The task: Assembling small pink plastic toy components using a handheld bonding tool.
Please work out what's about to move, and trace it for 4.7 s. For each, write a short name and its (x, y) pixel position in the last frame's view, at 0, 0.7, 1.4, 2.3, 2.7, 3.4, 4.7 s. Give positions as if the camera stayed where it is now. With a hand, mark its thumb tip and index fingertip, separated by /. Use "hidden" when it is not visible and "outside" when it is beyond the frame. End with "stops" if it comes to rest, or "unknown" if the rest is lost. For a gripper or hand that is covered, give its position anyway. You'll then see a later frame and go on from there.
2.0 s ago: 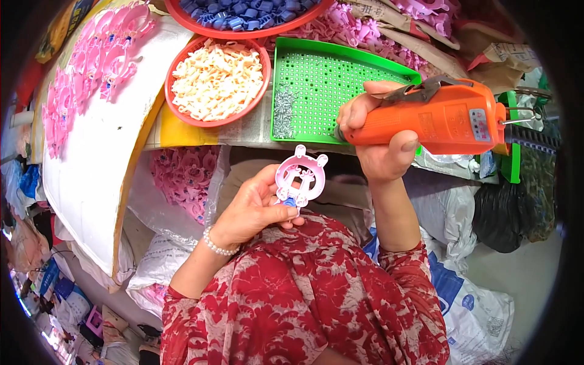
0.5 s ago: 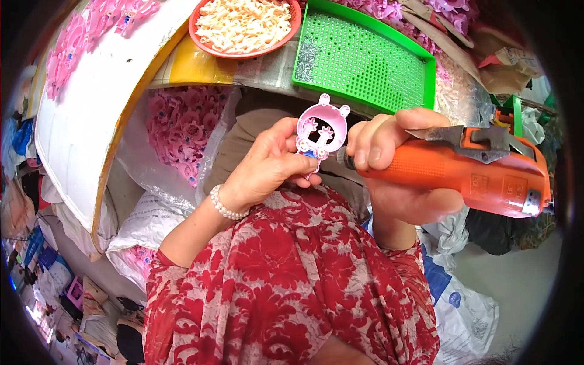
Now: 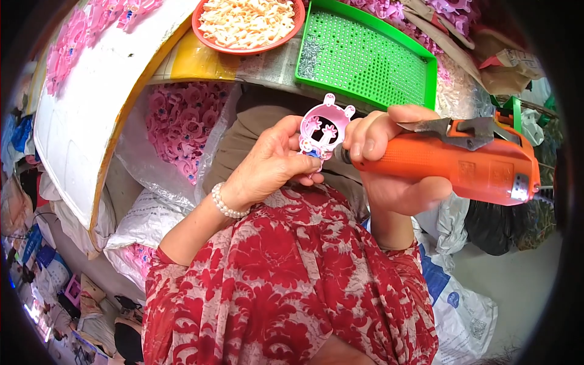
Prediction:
orange electric screwdriver: (444, 162) (475, 168) (449, 68) (463, 82) (458, 157) (438, 147) (429, 138)
pink ring-shaped plastic toy: (324, 130) (333, 134) (342, 136) (341, 136) (337, 130) (336, 130) (323, 127)
left hand: (320, 158)/(321, 132) (324, 159)/(329, 140) (339, 165)/(338, 141) (337, 159)/(334, 146) (340, 156)/(339, 143) (341, 158)/(342, 145) (328, 153)/(326, 139)
right hand: (461, 209)/(399, 100) (481, 218)/(429, 108) (445, 76)/(401, 35) (479, 101)/(421, 34) (472, 214)/(421, 92) (443, 176)/(386, 90) (444, 185)/(379, 82)

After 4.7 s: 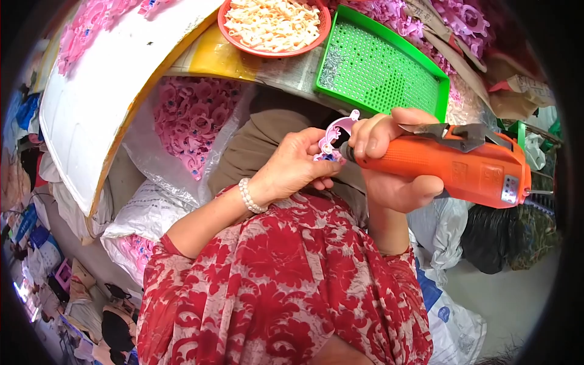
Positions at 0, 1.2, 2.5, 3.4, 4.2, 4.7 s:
orange electric screwdriver: (443, 162) (465, 139) (472, 88) (467, 92) (473, 174) (461, 167)
pink ring-shaped plastic toy: (157, 5) (157, 5) (215, 59) (337, 126) (339, 120) (343, 122)
left hand: (341, 164)/(339, 150) (132, 15)/(130, 10) (207, 69)/(230, 41) (334, 155)/(336, 121) (341, 150)/(335, 123) (347, 152)/(341, 127)
right hand: (450, 206)/(403, 105) (463, 163)/(425, 92) (466, 93)/(430, 50) (467, 102)/(423, 53) (474, 228)/(443, 109) (463, 204)/(416, 105)

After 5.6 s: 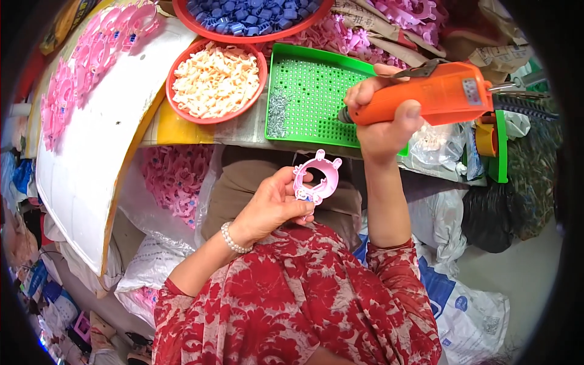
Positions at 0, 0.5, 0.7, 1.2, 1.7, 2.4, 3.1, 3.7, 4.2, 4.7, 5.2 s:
orange electric screwdriver: (422, 96) (416, 88) (414, 87) (440, 149) (412, 194) (402, 209) (442, 183) (416, 146) (418, 138) (422, 145) (422, 143)
pink ring-shaped plastic toy: (316, 179) (317, 177) (317, 176) (317, 170) (313, 169) (318, 165) (186, 170) hidden hidden hidden hidden
pink ring-shaped plastic toy: hidden hidden hidden hidden hidden hidden hidden (51, 130) (61, 121) (69, 132) (69, 146)
left hand: (312, 205)/(314, 180) (316, 206)/(315, 179) (316, 206)/(315, 180) (315, 196)/(315, 178) (316, 196)/(313, 180) (325, 194)/(321, 184) (203, 188)/(182, 168) (43, 137)/(42, 133) (61, 128)/(60, 124) (66, 143)/(59, 138) (68, 153)/(58, 153)
right hand: (419, 108)/(375, 66) (409, 100)/(371, 61) (408, 99)/(370, 61) (467, 186)/(402, 87) (428, 238)/(360, 141) (408, 245)/(353, 160) (462, 230)/(420, 128) (414, 171)/(379, 110) (413, 155)/(382, 106) (417, 162)/(389, 111) (416, 163)/(387, 110)

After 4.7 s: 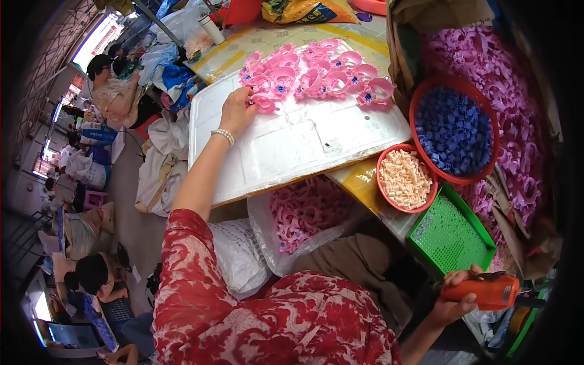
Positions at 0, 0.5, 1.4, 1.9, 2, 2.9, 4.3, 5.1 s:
orange electric screwdriver: (481, 291) (482, 290) (512, 246) (503, 247) (501, 247) (498, 283) (472, 315) (493, 251)
pink ring-shaped plastic toy: (264, 101) (258, 111) (288, 145) (394, 269) (399, 270) (407, 267) (412, 278) (408, 282)
left hand: (255, 105)/(252, 96) (253, 114)/(246, 105) (287, 158)/(291, 132) (392, 285)/(404, 267) (395, 287)/(407, 268) (398, 285)/(407, 269) (403, 294)/(409, 281) (401, 295)/(408, 282)
right hand: (473, 299)/(476, 263) (473, 298)/(475, 262) (497, 242)/(496, 224) (498, 253)/(489, 221) (498, 254)/(487, 221) (503, 317)/(499, 250) (462, 349)/(465, 284) (494, 261)/(480, 221)

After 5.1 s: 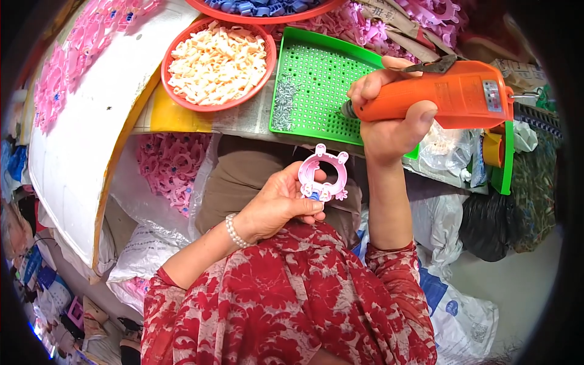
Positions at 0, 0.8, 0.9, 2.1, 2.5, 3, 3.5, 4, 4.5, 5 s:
orange electric screwdriver: (433, 96) (450, 184) (447, 193) (407, 224) (407, 219) (405, 213) (397, 219) (429, 199) (445, 116) (451, 44)
pink ring-shaped plastic toy: (323, 175) (326, 169) (326, 169) (327, 168) (325, 169) (325, 169) (322, 168) (319, 166) (314, 163) (296, 168)
left hand: (323, 201)/(323, 177) (325, 197)/(325, 183) (325, 197)/(325, 183) (328, 200)/(325, 187) (326, 199)/(321, 185) (326, 200)/(323, 184) (328, 198)/(323, 185) (320, 193)/(318, 173) (315, 192)/(313, 169) (303, 198)/(311, 158)
right hand: (446, 114)/(382, 57) (485, 234)/(433, 110) (480, 251)/(432, 124) (429, 258)/(376, 162) (432, 258)/(378, 161) (430, 251)/(371, 156) (419, 248)/(363, 158) (462, 247)/(408, 133) (468, 123)/(415, 63) (411, 40)/(414, 34)

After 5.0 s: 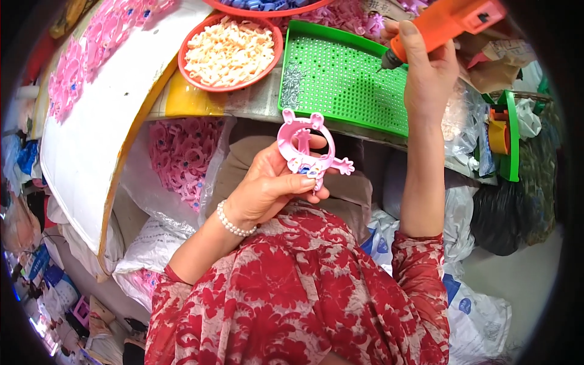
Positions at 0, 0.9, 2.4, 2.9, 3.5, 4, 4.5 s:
orange electric screwdriver: (443, 23) (424, 17) hidden hidden hidden hidden hidden
pink ring-shaped plastic toy: (307, 149) (277, 95) (317, 129) (313, 135) (317, 142) (320, 150) (318, 149)
left hand: (313, 178)/(321, 142) (283, 132)/(301, 88) (302, 151)/(323, 134) (307, 170)/(321, 136) (318, 181)/(321, 142) (318, 186)/(318, 141) (314, 182)/(319, 147)
right hand: (408, 25)/(411, 20) (404, 103)/(419, 74) (330, 162)/(336, 144) (332, 166)/(327, 151) (331, 165)/(320, 150) (332, 168)/(320, 154) (327, 172)/(318, 157)

